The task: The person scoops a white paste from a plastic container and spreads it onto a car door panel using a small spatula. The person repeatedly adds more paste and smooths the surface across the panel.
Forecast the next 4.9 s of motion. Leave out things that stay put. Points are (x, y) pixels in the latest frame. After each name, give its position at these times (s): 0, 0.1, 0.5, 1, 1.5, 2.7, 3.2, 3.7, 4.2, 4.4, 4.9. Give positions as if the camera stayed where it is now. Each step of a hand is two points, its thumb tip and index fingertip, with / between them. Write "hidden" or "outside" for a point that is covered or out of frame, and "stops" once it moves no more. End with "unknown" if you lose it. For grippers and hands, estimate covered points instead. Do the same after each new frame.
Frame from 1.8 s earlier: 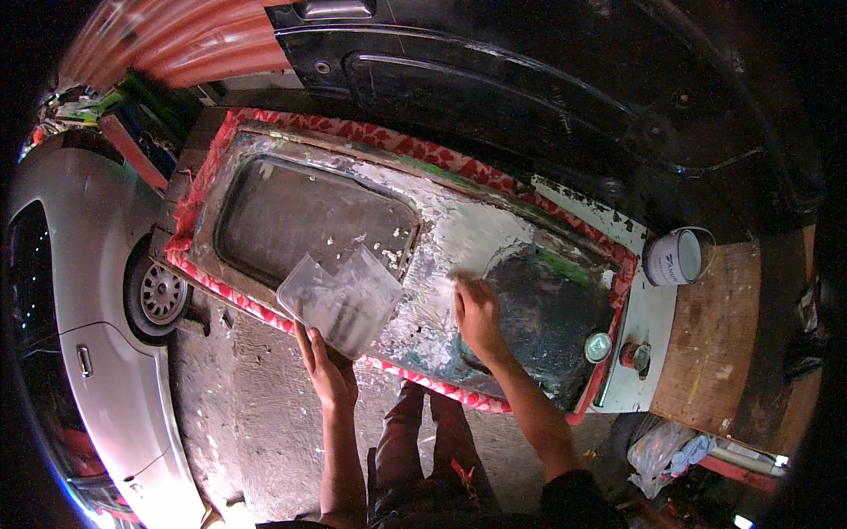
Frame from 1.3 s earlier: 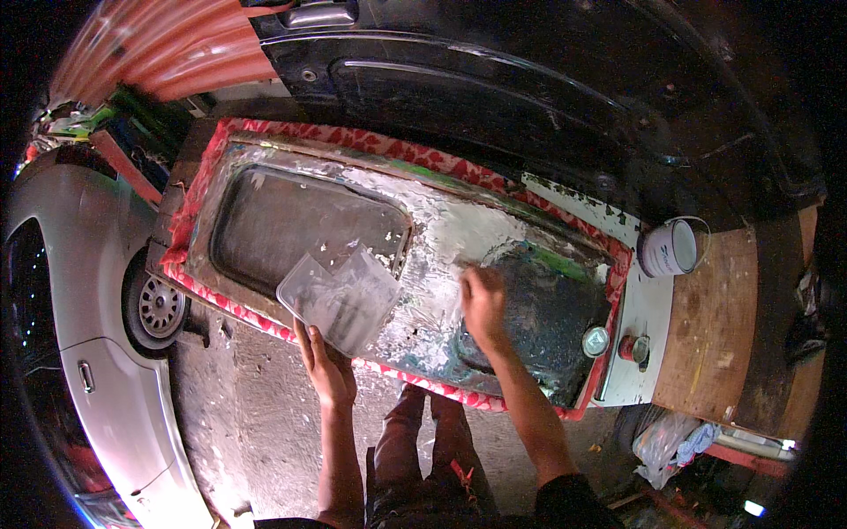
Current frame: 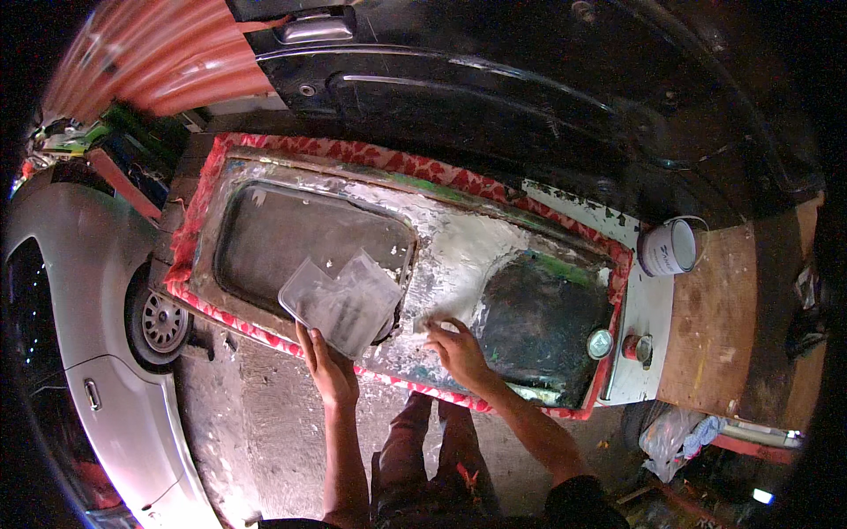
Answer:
clear plastic mixing tray: (341, 304) (341, 303) (344, 298) (343, 301) (339, 300) (336, 300) (331, 288) (392, 301) (453, 318) (461, 313) (460, 311)
small flat white spatula: (435, 321) (434, 331) (450, 297) (449, 284) (484, 257) (433, 349) (473, 322) (489, 312) (536, 312) (536, 313) (504, 320)
left hand: (314, 331)/(299, 314) (313, 330)/(299, 312) (316, 326)/(302, 304) (314, 328)/(299, 308) (311, 328)/(296, 308) (305, 328)/(292, 310) (297, 330)/(278, 296) (334, 356)/(314, 298) (404, 375)/(369, 319) (412, 366)/(378, 312) (405, 356)/(380, 298)
right hand: (435, 338)/(431, 333) (441, 337)/(442, 334) (446, 312)/(440, 302) (446, 302)/(442, 296) (478, 272)/(477, 267) (434, 364)/(426, 363) (461, 324)/(472, 328) (512, 318)/(523, 299) (541, 328)/(548, 303) (542, 334)/(536, 297) (511, 337)/(504, 304)

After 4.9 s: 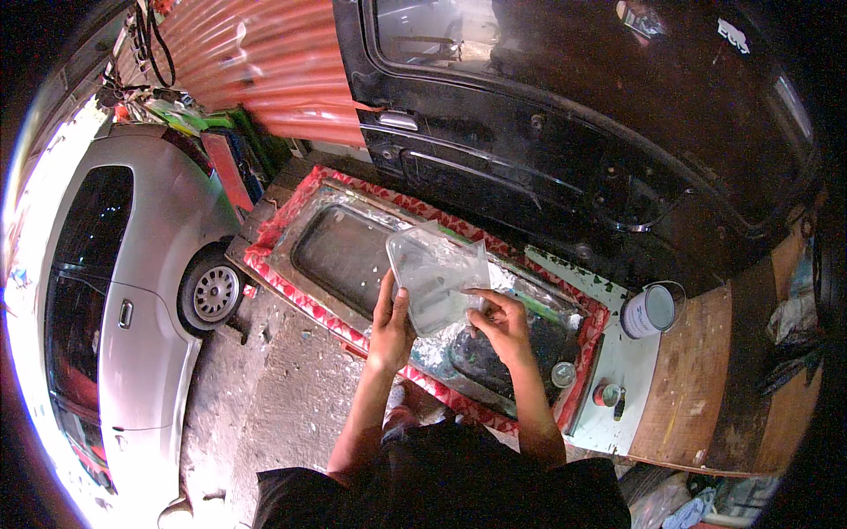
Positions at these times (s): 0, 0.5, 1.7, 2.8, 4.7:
clear plastic mixing tray: (437, 278) (437, 269) (433, 261) (368, 274) (382, 284)
small flat white spatula: (466, 300) (442, 300) (428, 306) (476, 305) (443, 327)
left hand: (401, 288)/(398, 264) (400, 284)/(398, 260) (393, 272)/(397, 249) (340, 283)/(335, 267) (355, 290)/(353, 279)
right hand: (469, 313)/(467, 290) (448, 309)/(446, 286) (439, 320)/(429, 301) (482, 311)/(484, 305) (441, 337)/(441, 325)

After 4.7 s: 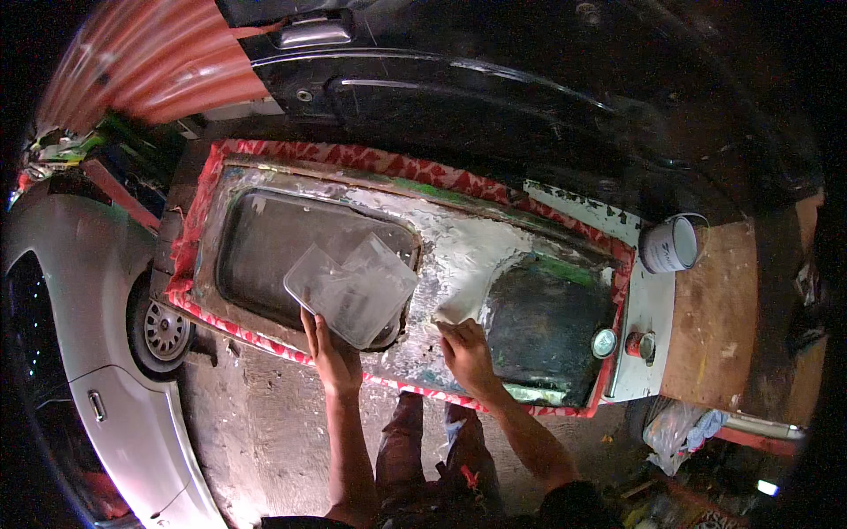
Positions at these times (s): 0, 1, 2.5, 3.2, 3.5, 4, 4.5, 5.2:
clear plastic mixing tray: (351, 291) (348, 289) (483, 307) (537, 325) (559, 330) stops
small flat white spatula: (449, 319) (430, 286) (571, 338) (621, 337) (630, 335) (652, 351) (653, 351) (676, 378)
small red putty can: (641, 344) (641, 344) (641, 344) (641, 344) (641, 344) (641, 344) (638, 349) (654, 382)
left hand: (318, 317)/(307, 294) (317, 314)/(305, 292) (430, 327)/(431, 299) (515, 343)/(496, 331) (545, 349)/(524, 337) (622, 360)/(632, 332) (635, 362)/(636, 335) (641, 378)/(658, 376)
right hand: (450, 333)/(446, 318) (439, 305)/(430, 290) (573, 348)/(577, 337) (624, 342)/(625, 334) (634, 340)/(634, 331) (652, 355)/(652, 350) (651, 357)/(657, 351) (671, 386)/(679, 367)

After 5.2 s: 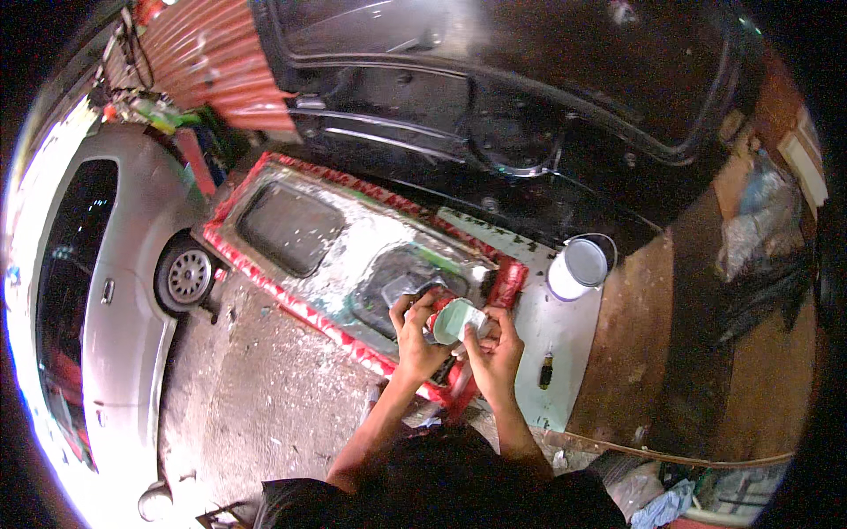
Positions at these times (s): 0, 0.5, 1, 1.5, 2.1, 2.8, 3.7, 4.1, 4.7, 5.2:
small flat white spatula: (475, 324) (396, 330) (373, 323) (366, 320) (365, 321) (352, 292) (346, 291) (362, 300) (363, 310) (383, 298)
small red putty can: (450, 321) (373, 320) (349, 307) (342, 302) (341, 299) (332, 297) (338, 290) (344, 289) (341, 292) (348, 299)
left hand: (455, 331)/(435, 300) (382, 331)/(364, 317) (358, 324)/(341, 312) (349, 320)/(334, 307) (345, 315)/(333, 300) (359, 314)/(325, 278) (353, 299)/(328, 272) (351, 305)/(338, 279) (349, 311)/(342, 289) (361, 317)/(332, 283)
right hand: (466, 328)/(481, 315) (391, 333)/(402, 318) (365, 328)/(376, 318) (356, 323)/(370, 313) (357, 324)/(371, 311) (353, 302)/(366, 290) (347, 298)/(362, 299) (355, 299)/(361, 293) (366, 301)/(369, 309) (393, 302)/(400, 309)

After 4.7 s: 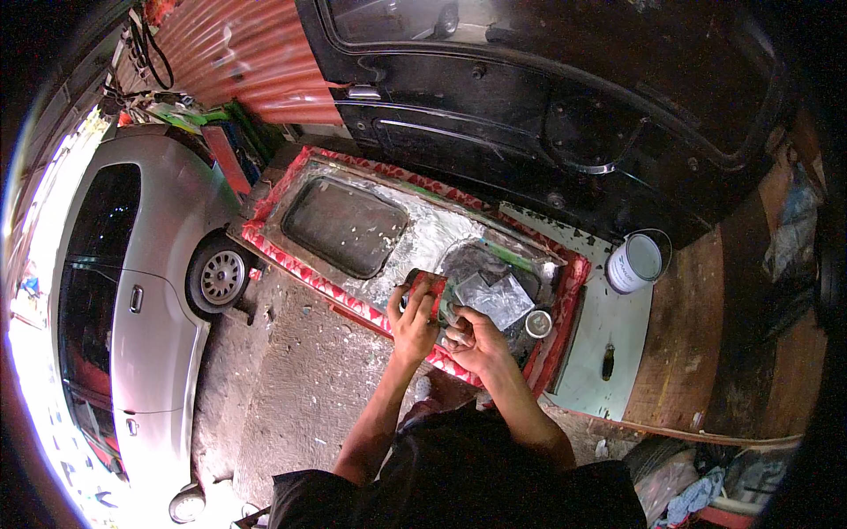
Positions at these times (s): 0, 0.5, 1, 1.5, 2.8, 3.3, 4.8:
small flat white spatula: (453, 315) (478, 302) (543, 308) (575, 310) (552, 339) (579, 343) (584, 333)
small red putty can: (427, 296) (439, 305) (487, 320) (526, 340) (527, 336) (550, 335) (590, 351)
left hand: (430, 314)/(428, 294) (448, 321)/(420, 289) (499, 344)/(475, 297) (524, 360)/(520, 310) (534, 368)/(539, 320) (546, 367)/(558, 313) (513, 322)/(513, 305)
right hand: (455, 305)/(460, 313) (489, 306)/(495, 313) (544, 317)/(545, 303) (580, 317)/(588, 311) (548, 358)/(548, 346) (577, 355)/(575, 344) (585, 341)/(589, 339)

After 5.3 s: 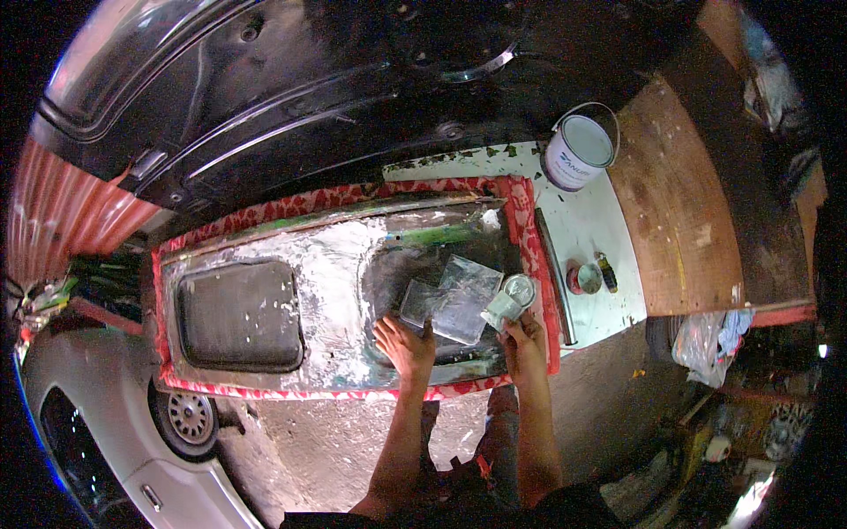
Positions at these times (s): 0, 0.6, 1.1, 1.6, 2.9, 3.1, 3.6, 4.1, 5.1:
clear plastic mixing tray: (450, 300) (446, 306) (407, 330) (315, 392) (229, 324) (221, 316) (211, 317) (222, 325) (260, 334)
small flat white spatula: (503, 311) (493, 337) (463, 378) (378, 407) (237, 356) (232, 350) (242, 365) (269, 328) (284, 345)
left hand: (424, 321)/(387, 316) (406, 323)/(389, 315) (370, 348)/(356, 336) (270, 405)/(296, 387) (221, 343)/(244, 330) (218, 338)/(239, 330) (200, 334)/(222, 320) (200, 334)/(213, 311) (240, 349)/(255, 329)
right hand: (506, 317)/(509, 306) (494, 352)/(497, 342) (463, 390)/(468, 379) (383, 421)/(383, 407) (252, 372)/(239, 354) (254, 371)/(237, 352) (252, 365)/(244, 354) (271, 329)/(289, 322) (288, 343)/(292, 342)

